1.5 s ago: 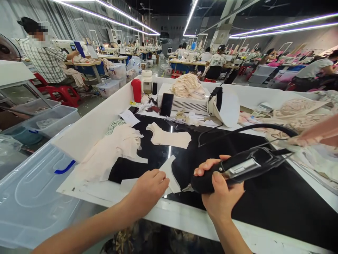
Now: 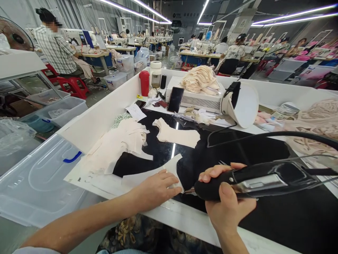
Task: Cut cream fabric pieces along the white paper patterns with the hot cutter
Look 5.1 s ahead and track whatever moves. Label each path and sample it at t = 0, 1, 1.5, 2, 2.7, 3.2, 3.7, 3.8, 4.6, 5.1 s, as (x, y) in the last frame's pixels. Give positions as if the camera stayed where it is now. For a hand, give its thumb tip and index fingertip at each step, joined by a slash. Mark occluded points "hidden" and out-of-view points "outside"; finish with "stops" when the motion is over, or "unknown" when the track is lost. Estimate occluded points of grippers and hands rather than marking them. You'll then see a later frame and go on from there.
black handheld hot cutter: (254, 182) (242, 164) (237, 162) (242, 176) (236, 169) (232, 165) (234, 168) (233, 169) stops
cream fabric piece: (158, 176) (158, 175) (158, 179) (161, 184) (162, 184) (163, 185) (166, 199) (163, 202) (159, 201) (158, 201)
left hand: (175, 191)/(182, 191) (175, 191)/(181, 191) (176, 198)/(183, 193) (178, 203)/(180, 194) (170, 196)/(176, 190) (171, 196)/(176, 190) (172, 193)/(178, 188) (171, 184)/(178, 183) (166, 187)/(173, 183) (166, 192)/(174, 183)
right hand: (217, 178)/(232, 166) (213, 160)/(227, 153) (207, 160)/(221, 153) (209, 173)/(223, 162) (208, 167)/(221, 158) (205, 162)/(218, 155) (204, 167)/(218, 158) stops

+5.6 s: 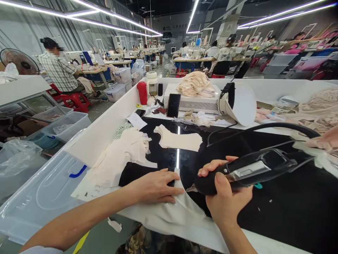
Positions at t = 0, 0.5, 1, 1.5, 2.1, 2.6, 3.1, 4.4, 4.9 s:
black handheld hot cutter: (244, 171) (236, 166) (230, 159) (241, 156) (302, 152) stops
cream fabric piece: (166, 212) (167, 212) (167, 211) (168, 208) (183, 199) (196, 200) (178, 185) (175, 140) (178, 140)
left hand: (176, 202)/(183, 192) (178, 203)/(185, 194) (179, 204)/(185, 193) (176, 191)/(184, 183) (180, 185)/(185, 191) (187, 189)/(182, 192) (170, 166)/(174, 174) (165, 135)/(162, 137) (136, 138)/(138, 138)
right hand: (213, 168)/(227, 160) (210, 163)/(224, 156) (206, 159)/(221, 151) (212, 157)/(228, 149) (240, 181)/(238, 178) unknown

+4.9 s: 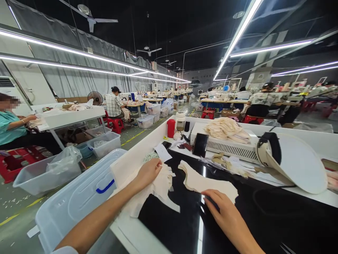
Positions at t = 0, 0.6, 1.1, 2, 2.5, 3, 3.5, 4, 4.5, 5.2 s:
black handheld hot cutter: outside outside outside outside outside outside outside (310, 228) (305, 223) (300, 224)
cream fabric piece: (158, 183) (154, 184) (174, 209) (186, 234) (187, 236) (186, 234) (190, 236) (187, 236) stops
left hand: (161, 168)/(163, 168) (152, 171)/(152, 175) (172, 185)/(168, 191) (199, 215)/(194, 219) (218, 253)/(216, 250) outside outside outside outside outside
right hand: (205, 198)/(201, 194) (197, 215)/(193, 213) (191, 214)/(181, 204) unknown

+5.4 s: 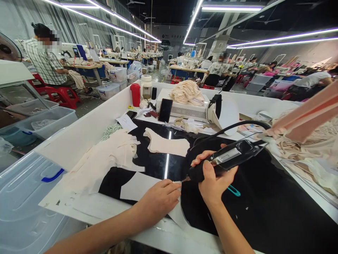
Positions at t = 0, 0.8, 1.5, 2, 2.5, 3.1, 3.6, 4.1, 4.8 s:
black handheld hot cutter: (224, 159) (224, 158) (224, 159) (222, 158) (219, 159) (242, 171) (257, 185) (254, 185) (256, 188)
cream fabric piece: (151, 188) (150, 188) (150, 188) (150, 188) (150, 188) (145, 185) stops
left hand: (179, 196)/(180, 196) (177, 194)/(178, 197) (176, 194)/(178, 196) (175, 193)/(178, 196) (177, 193)/(179, 193) (168, 185)/(172, 181) (183, 214)/(186, 205) (178, 212)/(182, 205) (177, 211)/(183, 207)
right hand: (202, 157)/(223, 147) (202, 157)/(222, 147) (201, 157)/(221, 148) (200, 156)/(220, 145) (197, 157)/(216, 146) (212, 167)/(234, 155) (218, 180)/(241, 166) (215, 181)/(237, 166) (216, 183)/(238, 168)

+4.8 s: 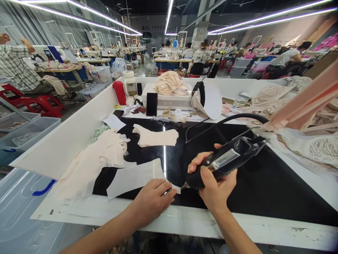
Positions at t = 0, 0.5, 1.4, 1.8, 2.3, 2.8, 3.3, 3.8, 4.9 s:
black handheld hot cutter: (223, 159) (223, 161) (229, 169) (230, 171) (228, 166) (226, 168) (226, 167) (209, 161) (216, 164)
left hand: (172, 197)/(177, 192) (173, 197)/(177, 192) (168, 196)/(172, 190) (166, 197)/(170, 193) (167, 200)/(171, 195) (167, 200)/(170, 195) (164, 201)/(170, 196) stops
right hand: (199, 164)/(216, 147) (198, 164)/(217, 148) (201, 172)/(220, 154) (203, 174)/(221, 155) (202, 168)/(222, 151) (200, 169)/(218, 154) (199, 169)/(218, 153) (188, 164)/(205, 149) (194, 166)/(211, 153)

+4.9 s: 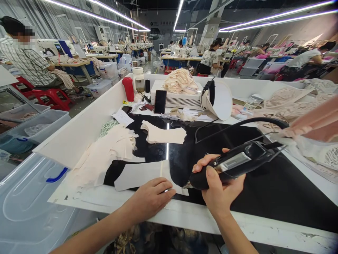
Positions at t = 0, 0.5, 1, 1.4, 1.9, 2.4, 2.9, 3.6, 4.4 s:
black handheld hot cutter: (230, 163) (229, 169) (239, 173) (236, 165) (228, 142) (223, 143) (214, 144) (214, 147) (207, 149)
cream fabric piece: (146, 174) (146, 174) (146, 174) (149, 176) (158, 178) (152, 185) stops
left hand: (171, 197)/(177, 193) (171, 197)/(178, 192) (171, 197)/(176, 193) (166, 192)/(171, 187) (160, 184)/(164, 187) (172, 182)/(182, 172) (168, 184)/(175, 174) (168, 185)/(179, 173) (170, 182)/(180, 169)
right hand: (206, 164)/(224, 152) (201, 170)/(219, 156) (210, 172)/(229, 158) (209, 166)/(229, 153) (205, 143)/(220, 142) (200, 145)/(214, 143) (195, 146)/(208, 141) (191, 151)/(203, 148) (188, 152)/(201, 145)

